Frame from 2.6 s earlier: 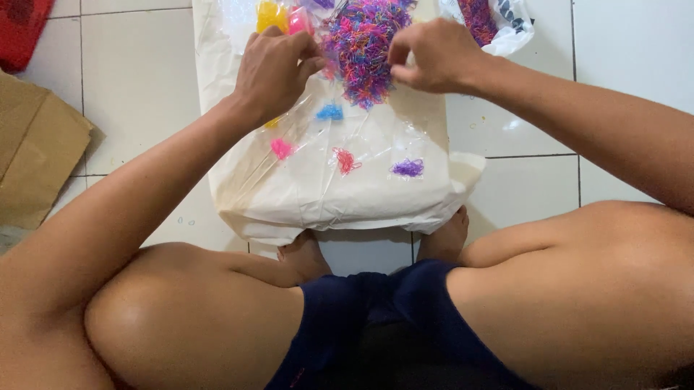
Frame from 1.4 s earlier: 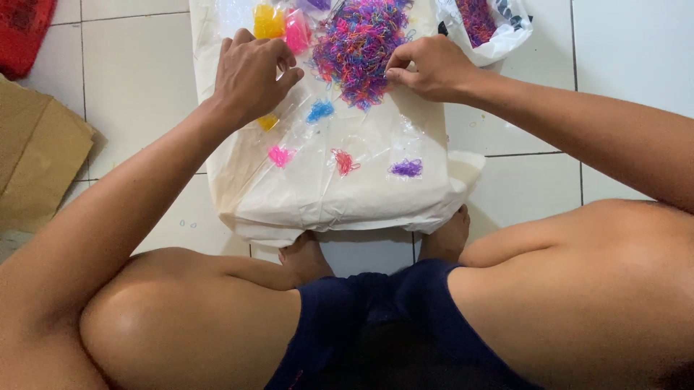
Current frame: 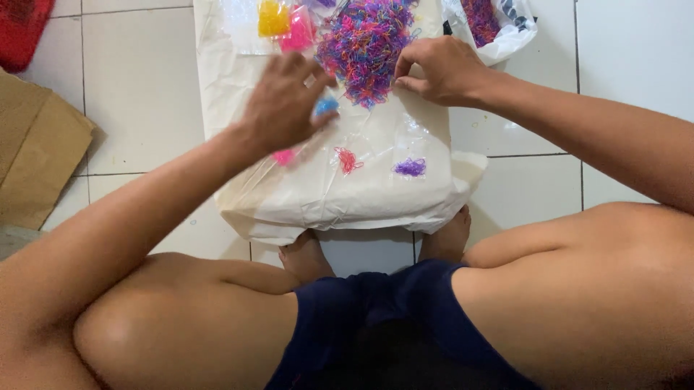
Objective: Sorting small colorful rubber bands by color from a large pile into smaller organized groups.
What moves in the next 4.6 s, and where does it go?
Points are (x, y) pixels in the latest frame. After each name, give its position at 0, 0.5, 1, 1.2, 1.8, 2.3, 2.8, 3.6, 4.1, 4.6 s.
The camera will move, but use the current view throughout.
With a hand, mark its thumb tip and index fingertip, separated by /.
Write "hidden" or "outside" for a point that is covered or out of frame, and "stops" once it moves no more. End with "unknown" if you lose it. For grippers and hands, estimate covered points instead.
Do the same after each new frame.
small clear bag of blue rubber bands: (324, 106) (324, 106) (324, 106) (324, 106) (324, 106) (324, 106) (325, 95) (333, 115) (364, 90) (365, 92)
left hand: (334, 110)/(329, 80) (347, 156)/(338, 132) (345, 147)/(338, 132) (338, 121)/(331, 120) (312, 115)/(297, 83) (314, 72)/(295, 39) (307, 67)/(299, 47) (318, 78)/(313, 77) (353, 70)/(349, 71) (359, 67)/(352, 69)
right hand: (401, 79)/(405, 79) (409, 88)/(404, 87) (402, 89)/(406, 89) (400, 82)/(409, 86) (401, 86)/(406, 87) (406, 90)/(402, 85) (397, 88)/(405, 89) (393, 93)/(401, 89) (372, 72)/(376, 69) (371, 74)/(375, 70)

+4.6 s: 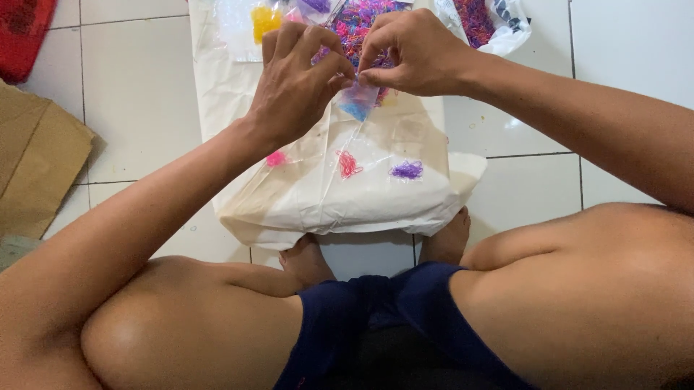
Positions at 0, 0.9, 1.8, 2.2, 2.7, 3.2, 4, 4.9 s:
small clear bag of blue rubber bands: (357, 100) (362, 92) (316, 99) stops
small clear bag of red rubber bands: (350, 160) (350, 160) (350, 160) (349, 146) (351, 125) (350, 132) (344, 155) (345, 157)
left hand: (352, 72)/(345, 75) (348, 70)/(341, 67) (365, 168)/(349, 121) (347, 141)/(338, 131) (347, 128)/(340, 114) (344, 135)/(343, 113) (349, 160)/(352, 137) (350, 162)/(354, 140)
right hand: (364, 79)/(368, 75) (368, 61)/(366, 60) (393, 83)/(410, 86) (392, 85)/(401, 83) (367, 84)/(365, 91) (373, 71)/(368, 79) (416, 48)/(412, 32) (393, 48)/(370, 53)

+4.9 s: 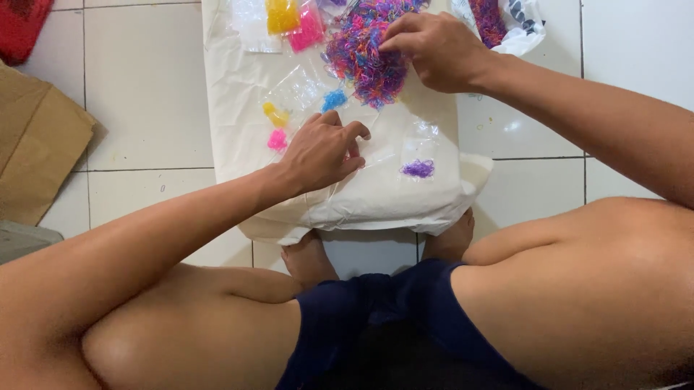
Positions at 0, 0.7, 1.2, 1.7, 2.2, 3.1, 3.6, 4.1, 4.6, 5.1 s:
small clear bag of red rubber bands: (356, 153) (357, 153) (357, 157) (358, 157) (357, 157) (354, 140) (344, 130) stops
left hand: (360, 158)/(364, 136) (361, 158)/(365, 139) (360, 158)/(362, 139) (360, 160)/(363, 141) (359, 158)/(363, 140) (353, 133)/(352, 119) (338, 123)/(335, 109) stops
right hand: (409, 44)/(386, 48) (430, 46)/(421, 33) (419, 47)/(419, 43) (414, 57)/(418, 51) (417, 59)/(419, 53) (413, 65)/(411, 57) (408, 86)/(404, 86) (408, 83)/(414, 84) (407, 84)/(413, 84) (416, 79)/(423, 84)

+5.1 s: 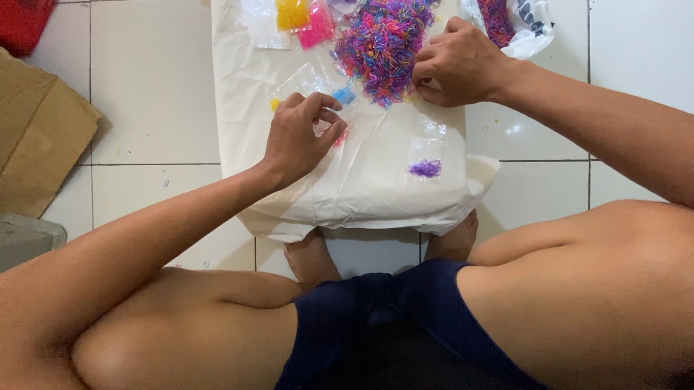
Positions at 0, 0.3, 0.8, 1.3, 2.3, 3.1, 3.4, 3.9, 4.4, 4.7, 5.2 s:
small clear bag of red rubber bands: (345, 131) (344, 130) (345, 133) (344, 133) (343, 133) (344, 134) (354, 131) (369, 127) (371, 129) (373, 132) (376, 121)
left hand: (339, 125)/(336, 112) (337, 124)/(335, 111) (337, 127)/(335, 114) (337, 128)/(335, 114) (336, 128)/(335, 115) (338, 129)/(335, 116) (349, 122)/(347, 109) (361, 118)/(361, 103) (363, 127)/(365, 104) (364, 127)/(367, 106) (366, 121)/(364, 99)
right hand: (419, 78)/(426, 83) (416, 77)/(423, 79) (426, 67)/(438, 73) (425, 55)/(432, 60) (435, 72)/(443, 76) (433, 69)/(442, 58) (434, 73)/(443, 68) (432, 82)/(435, 75) (430, 81)/(428, 64) (426, 71)/(432, 75) (405, 93)/(408, 89)

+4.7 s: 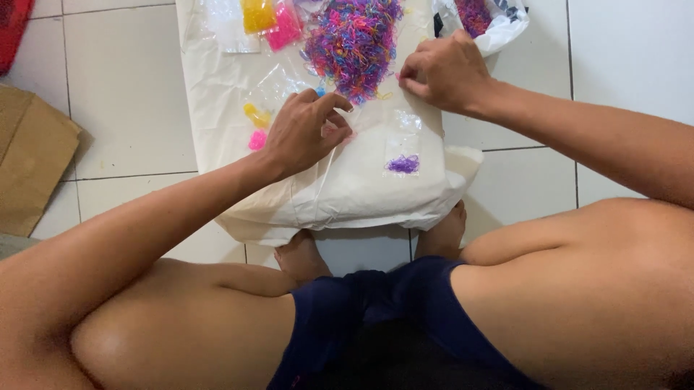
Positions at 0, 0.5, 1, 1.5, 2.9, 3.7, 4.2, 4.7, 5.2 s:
small clear bag of pink rubber bands: (257, 139) (257, 139) (257, 139) (257, 139) (274, 135) (301, 105) (360, 12) (385, 90) (401, 97)
left hand: (345, 128)/(346, 107) (346, 122)/(342, 100) (334, 100)/(325, 82) (264, 129)/(253, 85) (276, 129)/(270, 117) (309, 100)/(308, 69) outside (389, 68)/(389, 29) (406, 78)/(397, 58)
right hand: (404, 70)/(411, 73) (384, 92)/(386, 88) (401, 91)/(403, 90) (407, 69)/(415, 64) (312, 105)/(315, 103) (320, 73)/(330, 65) (389, 5)/outside (411, 42)/(421, 35) (409, 53)/(419, 49)

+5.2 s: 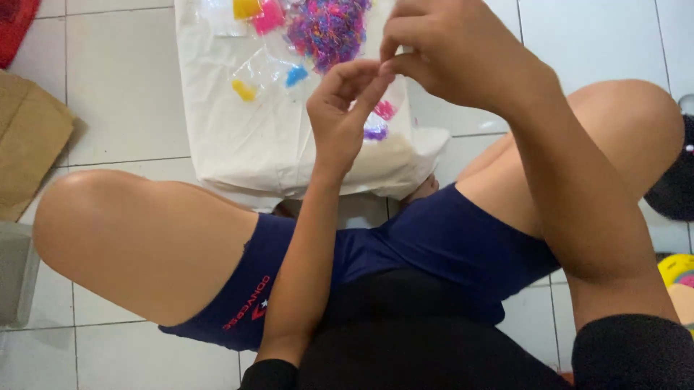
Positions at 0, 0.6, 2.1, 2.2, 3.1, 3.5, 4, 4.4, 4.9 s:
small clear bag of pink rubber bands: (381, 103) (385, 108) (371, 58) (372, 58) (270, 61) (258, 59) (241, 57) (267, 111) (282, 122)
small clear bag with a few yellow rubber bands: (249, 85) (249, 85) (249, 85) (249, 85) (249, 85) (249, 85) (249, 85) (249, 85) (272, 80)
left hand: (386, 87)/(378, 69) (393, 96)/(378, 72) (346, 76)/(349, 58) (343, 74)/(352, 61) (257, 67)/(244, 46) (247, 61)/(228, 39) (223, 59)/(202, 37) (259, 106)/(251, 82) (246, 84)/(223, 57)
right hand: (389, 64)/(397, 61) (394, 60)/(408, 63) (379, 16)/(389, 12) (385, 9)/(391, 7) unknown

